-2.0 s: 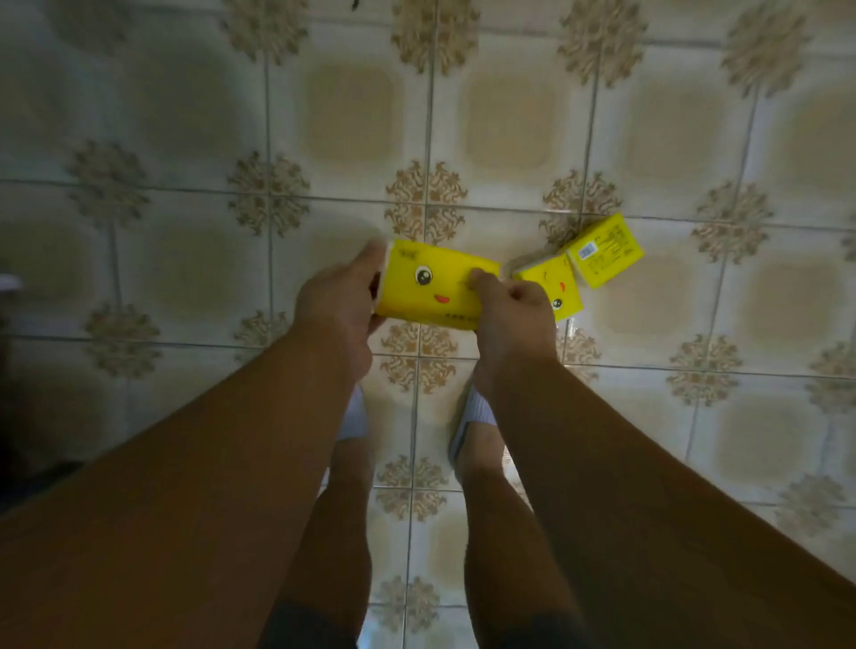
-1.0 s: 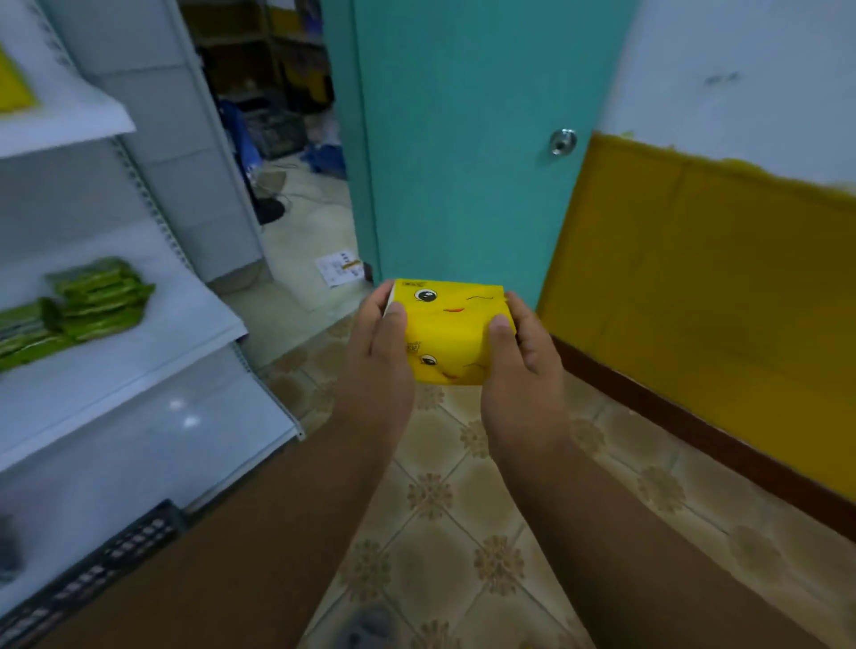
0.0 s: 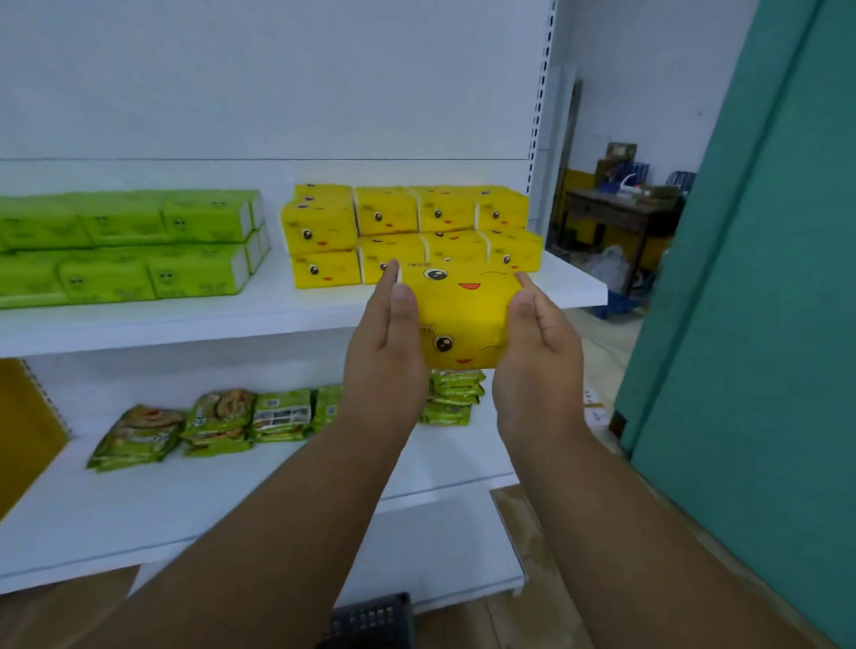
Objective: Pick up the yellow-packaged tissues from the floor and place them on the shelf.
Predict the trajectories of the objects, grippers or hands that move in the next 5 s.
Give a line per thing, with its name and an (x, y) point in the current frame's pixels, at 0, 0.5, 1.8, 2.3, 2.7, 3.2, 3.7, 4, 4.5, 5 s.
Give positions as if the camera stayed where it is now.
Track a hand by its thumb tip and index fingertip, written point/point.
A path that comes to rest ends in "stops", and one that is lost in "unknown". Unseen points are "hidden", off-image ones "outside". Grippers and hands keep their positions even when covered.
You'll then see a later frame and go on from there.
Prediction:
yellow tissue pack: (460, 316) (414, 226) (391, 217) stops
left hand: (396, 287)/(393, 256) (408, 232)/(370, 192) (399, 240)/(408, 213) (541, 469)/(566, 437) outside outside outside outside outside outside
right hand: (523, 292)/(517, 270) (426, 203)/(444, 189) (413, 236)/(424, 206) (558, 464)/(578, 436) outside unknown

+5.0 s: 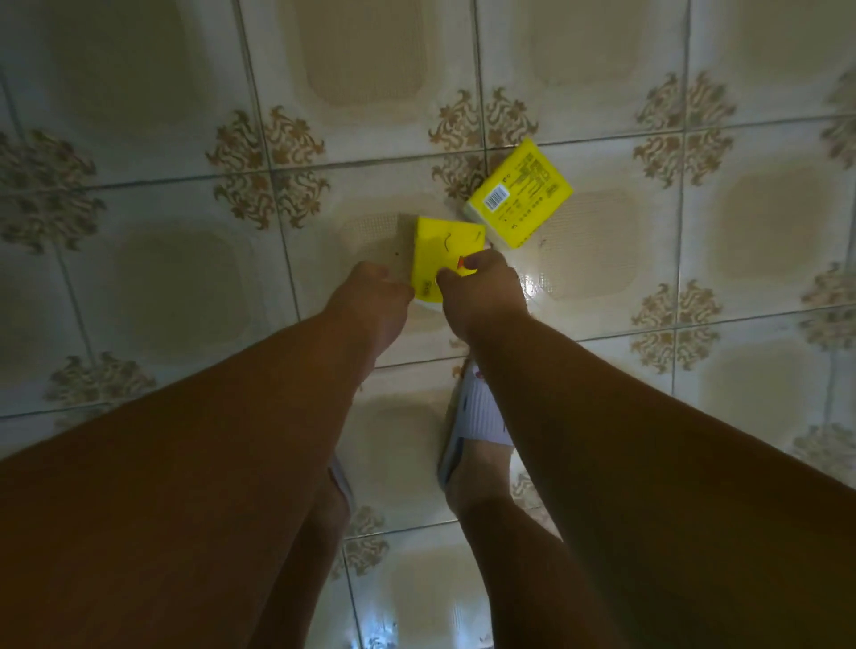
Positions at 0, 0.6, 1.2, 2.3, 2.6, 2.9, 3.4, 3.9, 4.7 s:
yellow tissue pack: (445, 257) (389, 218) hidden hidden hidden hidden hidden hidden hidden
left hand: (409, 287)/(390, 272) (369, 218)/(348, 198) unknown
right hand: (437, 267)/(460, 258) (405, 206)/(427, 228) unknown

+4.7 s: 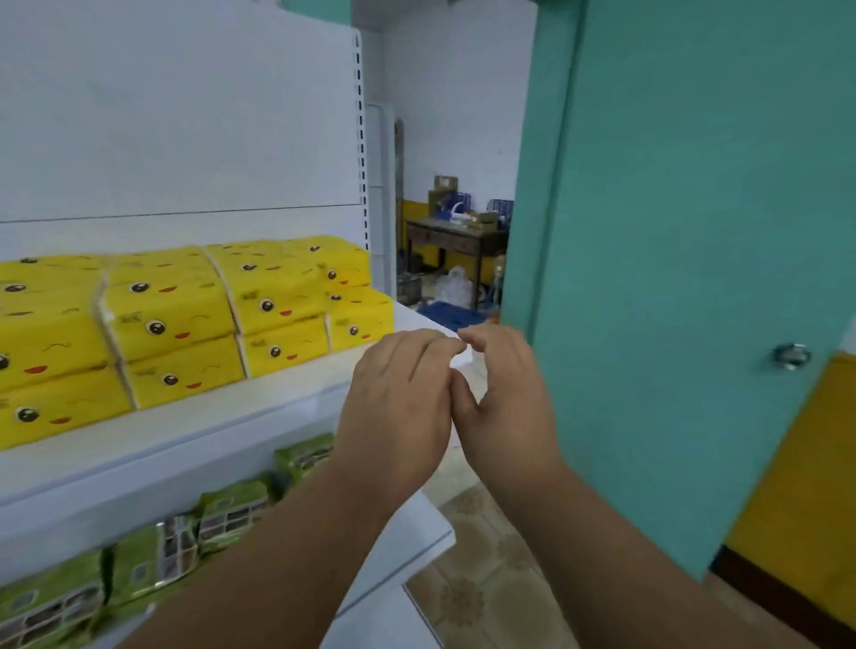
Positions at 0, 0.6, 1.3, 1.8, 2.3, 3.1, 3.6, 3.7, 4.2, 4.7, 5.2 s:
left hand: (435, 377)/(451, 348) outside outside outside outside outside outside outside outside outside outside
right hand: (460, 382)/(458, 340) outside outside outside outside outside outside outside outside outside outside

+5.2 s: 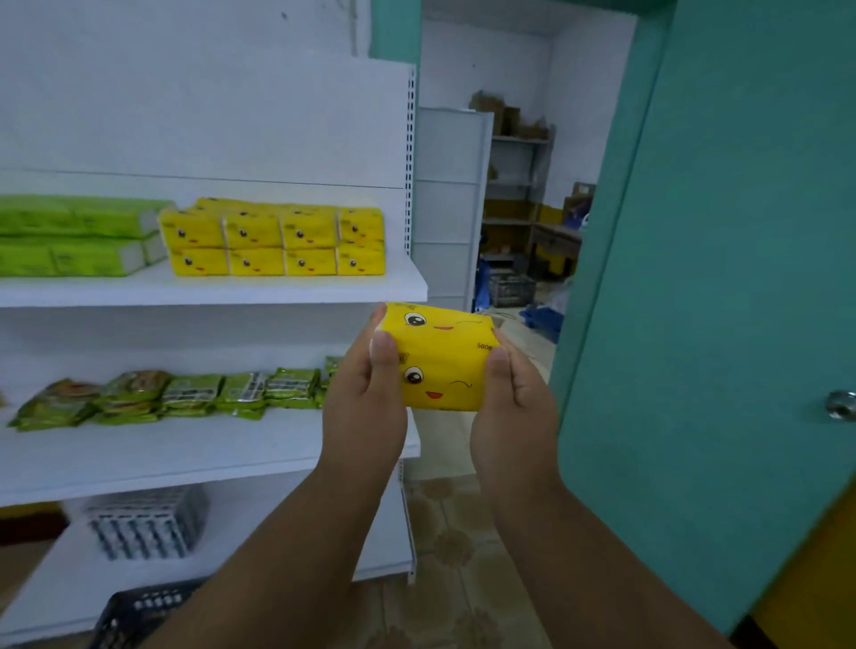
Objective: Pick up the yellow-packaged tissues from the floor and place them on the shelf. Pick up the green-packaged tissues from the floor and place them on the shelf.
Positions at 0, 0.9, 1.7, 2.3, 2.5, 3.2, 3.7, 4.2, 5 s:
yellow tissue pack: (437, 356) (362, 247) (364, 229) (355, 221) (355, 221) hidden hidden hidden hidden
left hand: (379, 333)/(383, 303) (351, 251)/(332, 222) (351, 230)/(339, 217) (331, 228)/(331, 217) (262, 245)/(261, 230) outside outside outside outside
right hand: (500, 348)/(488, 324) (396, 233)/(379, 234) (370, 226)/(384, 214) (349, 215)/(371, 198) (272, 230)/(291, 204) outside outside outside outside

